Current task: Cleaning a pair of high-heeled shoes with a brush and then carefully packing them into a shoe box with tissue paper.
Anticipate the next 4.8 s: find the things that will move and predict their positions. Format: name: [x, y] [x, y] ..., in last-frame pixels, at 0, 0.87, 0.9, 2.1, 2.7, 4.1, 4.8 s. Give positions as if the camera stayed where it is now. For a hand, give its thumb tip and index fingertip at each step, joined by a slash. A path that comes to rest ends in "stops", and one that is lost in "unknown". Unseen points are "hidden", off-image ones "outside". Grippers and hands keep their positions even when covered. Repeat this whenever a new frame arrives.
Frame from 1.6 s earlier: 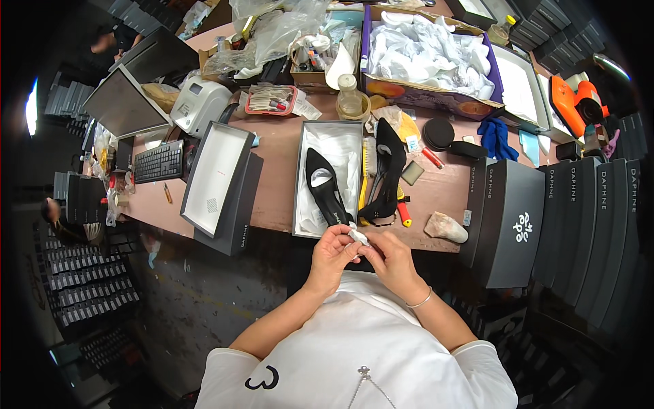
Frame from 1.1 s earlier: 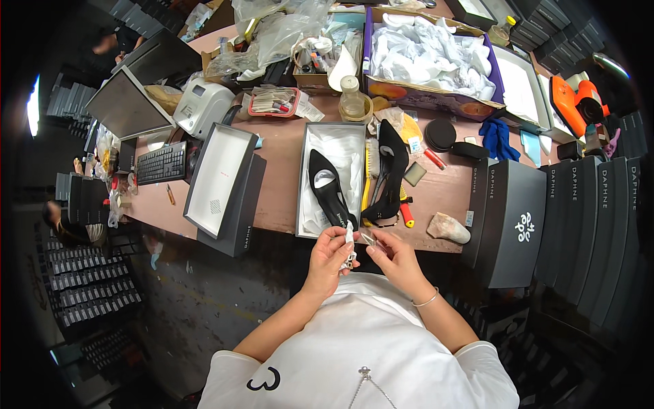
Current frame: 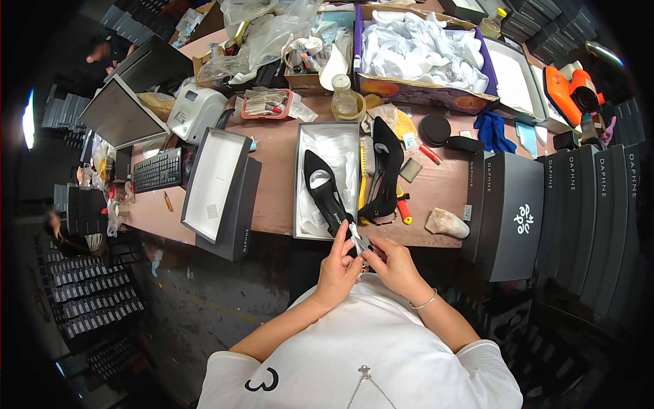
small metal thread snips: [365, 246] [366, 233] [366, 232] [423, 181] stops
small white paper strap wrapping: [357, 239] [361, 232] [361, 232] [342, 235] [298, 253] hidden hidden
left hand: [360, 258]/[341, 221] [363, 259]/[348, 220] [363, 259]/[348, 220] [335, 244]/[338, 240] [287, 248]/[292, 249] [339, 247]/[331, 237] [320, 231]/[319, 234]
right hand: [366, 254]/[369, 239] [366, 243]/[368, 228] [366, 241]/[367, 227] [350, 230]/[347, 224] [366, 215]/[367, 212] [405, 263]/[406, 253] [370, 224]/[367, 216]

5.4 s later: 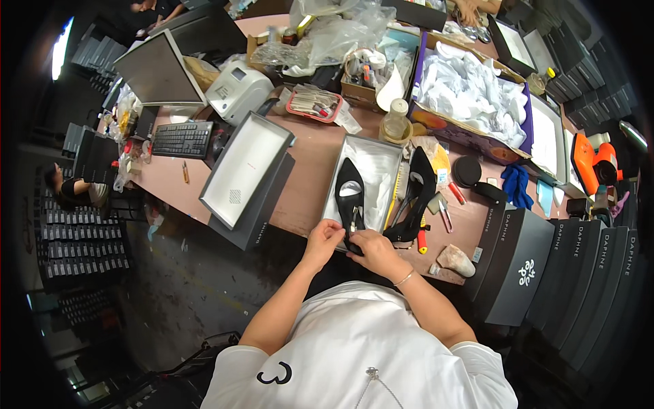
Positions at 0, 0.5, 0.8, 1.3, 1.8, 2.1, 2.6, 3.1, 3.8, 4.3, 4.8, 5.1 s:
black pointed high-heeled shoe: [350, 201] [379, 222] [382, 230] [382, 229] [384, 247] [393, 277] [372, 213] [371, 200] [344, 240] [349, 194] [357, 191] [357, 191]
black sponge brush: [489, 191] [489, 191] [489, 191] [489, 191] [489, 191] [489, 191] [475, 200] [461, 169] [393, 228] [442, 235] [471, 178] [470, 202]
left hand: [339, 229]/[338, 226] [328, 214]/[358, 205] [334, 226]/[361, 218] [327, 220]/[351, 216] [338, 233]/[299, 205] [366, 300]/[393, 234] [363, 248]/[374, 210] [376, 236]/[380, 197] [361, 242]/[360, 224] [363, 189]/[350, 155] [413, 224]/[400, 198] [421, 195]/[421, 200]
right hand: [352, 256]/[350, 236] [442, 235]/[429, 230] [441, 240]/[429, 237] [440, 238]/[426, 232] [432, 242]/[419, 238] [392, 259]/[381, 261] [480, 198]/[480, 192] [466, 170]/[466, 157] [396, 245]/[388, 222] [442, 248]/[448, 230] [470, 188]/[476, 175] [475, 191]/[479, 176]

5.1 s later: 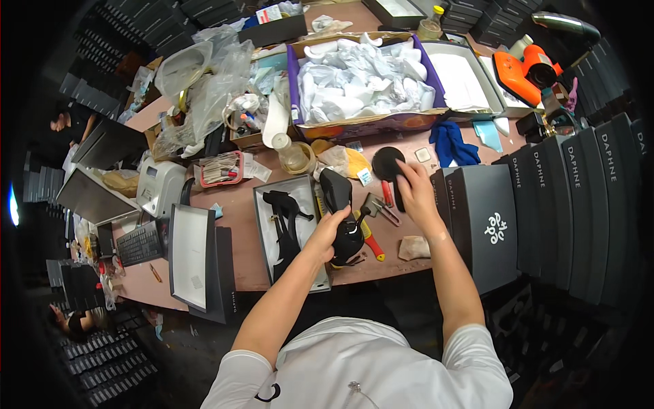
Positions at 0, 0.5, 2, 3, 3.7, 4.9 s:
black pointed high-heeled shoe: [340, 215] [326, 219] [326, 244] [356, 242] [362, 238] [355, 225]
black sponge brush: [401, 191] [382, 245] [411, 203] stops
left hand: [348, 208]/[352, 212] [323, 214]/[340, 222] [334, 228]/[341, 235] [370, 289]/[370, 280] [343, 261]/[324, 240] [305, 261]/[288, 245]
right hand: [401, 178]/[399, 161] [392, 255]/[383, 236] [346, 296]/[329, 257] [373, 292]/[380, 285] [371, 285]/[377, 267] [324, 208]/[324, 177]

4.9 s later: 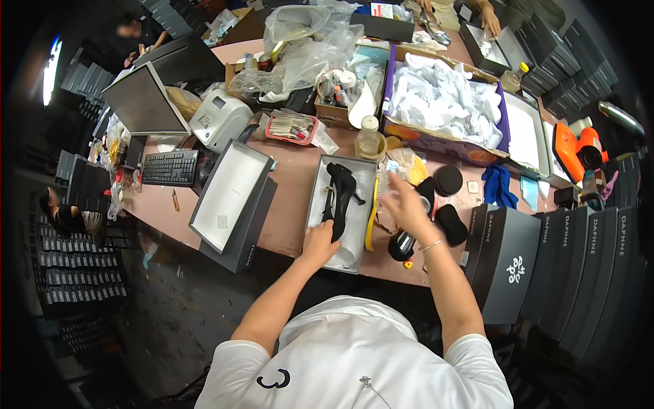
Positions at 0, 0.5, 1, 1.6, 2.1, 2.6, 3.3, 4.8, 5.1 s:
black pointed high-heeled shoe: [338, 202] [329, 255] [340, 259] [329, 259] [326, 263] [322, 247] [443, 259] [459, 263] [462, 256]
thin white shoe bag: [353, 218] [353, 218] [353, 218] [353, 218] [353, 218] [353, 218] [339, 208] [350, 204] [345, 204]
left hand: [340, 240]/[330, 220] [306, 268]/[314, 259] [321, 242]/[348, 242] [329, 249]/[353, 255] [336, 258]/[349, 240] [319, 242]/[343, 246] [315, 201]/[316, 201] [348, 229]/[354, 208] [361, 239]/[361, 218]
right hand: [382, 198]/[391, 171] [372, 267]/[358, 237] [363, 334]/[347, 286] [358, 282]/[355, 256] [354, 286]/[360, 268] [346, 315]/[342, 273] [464, 275]/[451, 258] [493, 275]/[473, 255] [493, 270]/[472, 256]

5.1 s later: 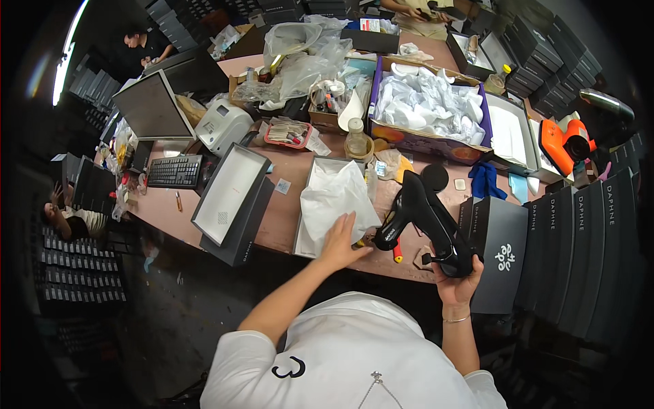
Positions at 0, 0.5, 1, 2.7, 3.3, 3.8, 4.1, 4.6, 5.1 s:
black pointed high-heeled shoe: [435, 225] [400, 228] [392, 237] [323, 249] [315, 226] [281, 217] [275, 206] [270, 195] [270, 195]
thin white shoe bag: [336, 200] [316, 197] [303, 200] [235, 197] [273, 192] [279, 201] [272, 197] [239, 182] [239, 182]
left hand: [352, 233]/[351, 213] [292, 175]/[285, 169] [296, 243]/[293, 232] [281, 210]/[285, 198] [278, 250]/[282, 243] [263, 228]/[277, 226] [248, 219]/[255, 214] [302, 235]/[302, 216] [299, 211]/[303, 206]
right hand: [479, 254]/[457, 241] [441, 254]/[421, 243] [434, 252]/[415, 246] [360, 266]/[338, 252] [287, 247]/[306, 229] [272, 256]/[272, 237] [324, 247]/[323, 231] [332, 216]/[333, 214] [335, 230]/[344, 216]

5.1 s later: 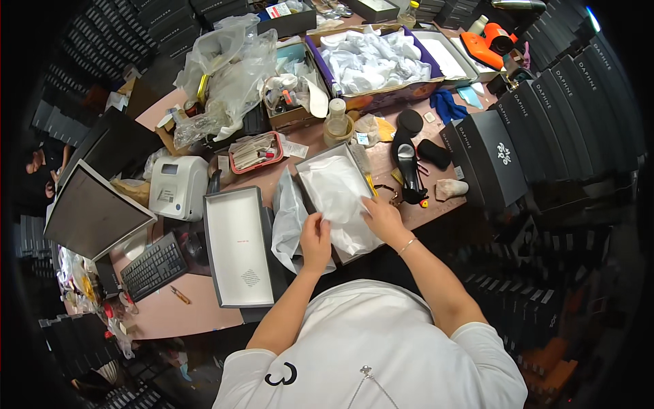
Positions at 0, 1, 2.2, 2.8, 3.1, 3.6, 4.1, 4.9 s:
black pointed high-heeled shoe: [408, 167] [408, 167] [408, 167] [408, 167] [408, 167] [408, 167] [408, 159] [429, 195]
thin white shoe bag: [339, 200] [351, 206] [342, 203] [360, 208] [341, 211] [348, 227] [351, 189] [355, 189]
white tissue paper lining: [333, 184] [324, 198] [348, 186] [330, 177] [330, 177] [330, 177] [330, 177] hidden
left hand: [322, 221]/[320, 215] [320, 207]/[313, 198] [322, 226]/[305, 212] [354, 205]/[345, 189] [305, 197]/[305, 185] [311, 225]/[323, 215] [317, 189]/[310, 192] [398, 234]/[408, 198]
right hand: [363, 216]/[364, 199] [380, 252]/[380, 242] [358, 249]/[361, 240] [345, 182]/[361, 188] [350, 199]/[361, 184] [368, 232]/[371, 221] [403, 194]/[406, 179] [454, 211]/[442, 214]

